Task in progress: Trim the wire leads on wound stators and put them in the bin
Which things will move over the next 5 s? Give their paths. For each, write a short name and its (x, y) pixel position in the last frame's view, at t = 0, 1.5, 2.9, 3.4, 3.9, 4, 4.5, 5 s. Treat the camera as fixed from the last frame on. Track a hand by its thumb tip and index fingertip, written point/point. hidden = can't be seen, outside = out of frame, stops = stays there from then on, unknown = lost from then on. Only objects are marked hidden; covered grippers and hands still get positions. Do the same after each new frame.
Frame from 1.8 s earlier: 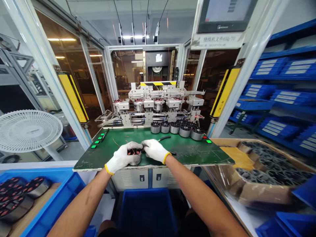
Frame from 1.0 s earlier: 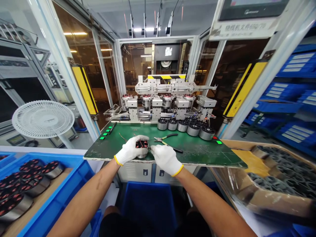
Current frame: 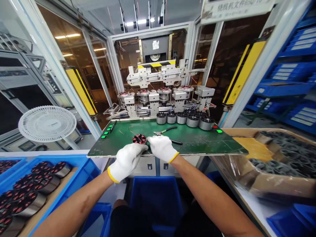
left hand: (140, 152)/(146, 149) (144, 144)/(145, 142) (144, 147)/(140, 141) (143, 148)/(143, 132) (144, 149)/(143, 134) (144, 149)/(143, 134) (144, 150)/(143, 134) (140, 151)/(145, 135)
right hand: (152, 143)/(151, 143) (152, 154)/(151, 154) (159, 148)/(159, 148) (141, 156)/(139, 144) (147, 140)/(145, 149) (149, 139)/(148, 146) (146, 138)/(146, 148) (142, 145)/(141, 153)

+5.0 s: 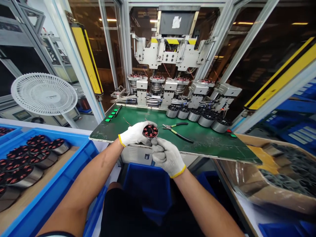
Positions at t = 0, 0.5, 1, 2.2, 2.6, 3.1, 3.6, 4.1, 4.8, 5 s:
copper-wound stator: (150, 134) (150, 135) (152, 134) (152, 134) (150, 136) (153, 135) (152, 135) (153, 136) (157, 134) (157, 135)
left hand: (149, 142)/(156, 127) (149, 143)/(156, 125) (159, 141)/(154, 125) (155, 143)/(157, 127) (152, 141)/(156, 130) (156, 142)/(157, 130) (155, 139)/(161, 129) (156, 137)/(161, 131) (155, 140)/(160, 136) (157, 139)/(162, 136)
right hand: (155, 138)/(152, 145) (150, 170)/(148, 180) (168, 131)/(162, 123) (161, 129)/(158, 126) (148, 138)/(140, 138) (160, 126)/(155, 125) (160, 126)/(153, 125) (163, 146)/(161, 147) (172, 131)/(163, 124) (170, 138)/(163, 132)

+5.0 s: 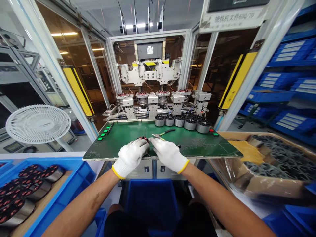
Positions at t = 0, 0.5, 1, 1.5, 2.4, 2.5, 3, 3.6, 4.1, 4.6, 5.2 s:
left hand: (144, 148)/(149, 145) (144, 161)/(150, 159) (142, 139)/(146, 141) (144, 143)/(147, 143) (147, 146)/(145, 145) (146, 146)/(144, 145) (147, 149)/(146, 144) (145, 150)/(145, 135) stops
right hand: (156, 145)/(150, 140) (154, 145)/(150, 142) (155, 152)/(154, 153) (153, 159)/(152, 157) (151, 157)/(150, 157) (151, 158)/(150, 159) (157, 148)/(156, 150) (135, 178)/(127, 165) (150, 147)/(151, 147) (153, 144)/(152, 143) (150, 150)/(149, 147)

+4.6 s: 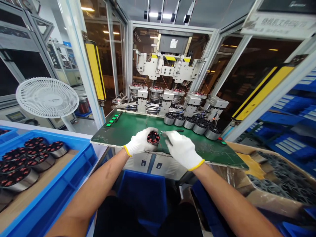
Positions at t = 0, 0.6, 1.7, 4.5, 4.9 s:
copper-wound stator: (153, 140) (152, 139) (152, 139) (133, 196) (130, 193)
green and black wire cutters: (172, 133) (172, 133) (172, 133) (172, 133) (173, 146)
left hand: (155, 147)/(156, 133) (155, 147)/(156, 132) (155, 145)/(147, 129) (137, 207)/(143, 189) (131, 207)/(136, 186)
right hand: (166, 141)/(163, 140) (162, 146)/(160, 143) unknown

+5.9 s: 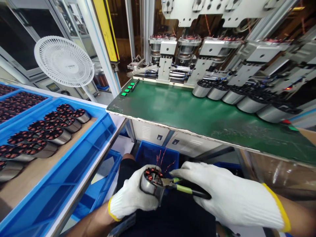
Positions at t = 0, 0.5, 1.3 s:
copper-wound stator: (153, 184) (151, 186) (150, 193)
green and black wire cutters: (182, 187) (189, 185) (183, 188)
left hand: (152, 204)/(156, 169) (147, 206)/(151, 168) (146, 212)/(149, 171)
right hand: (197, 190)/(176, 173) (205, 197)/(184, 172) (202, 199)/(179, 182)

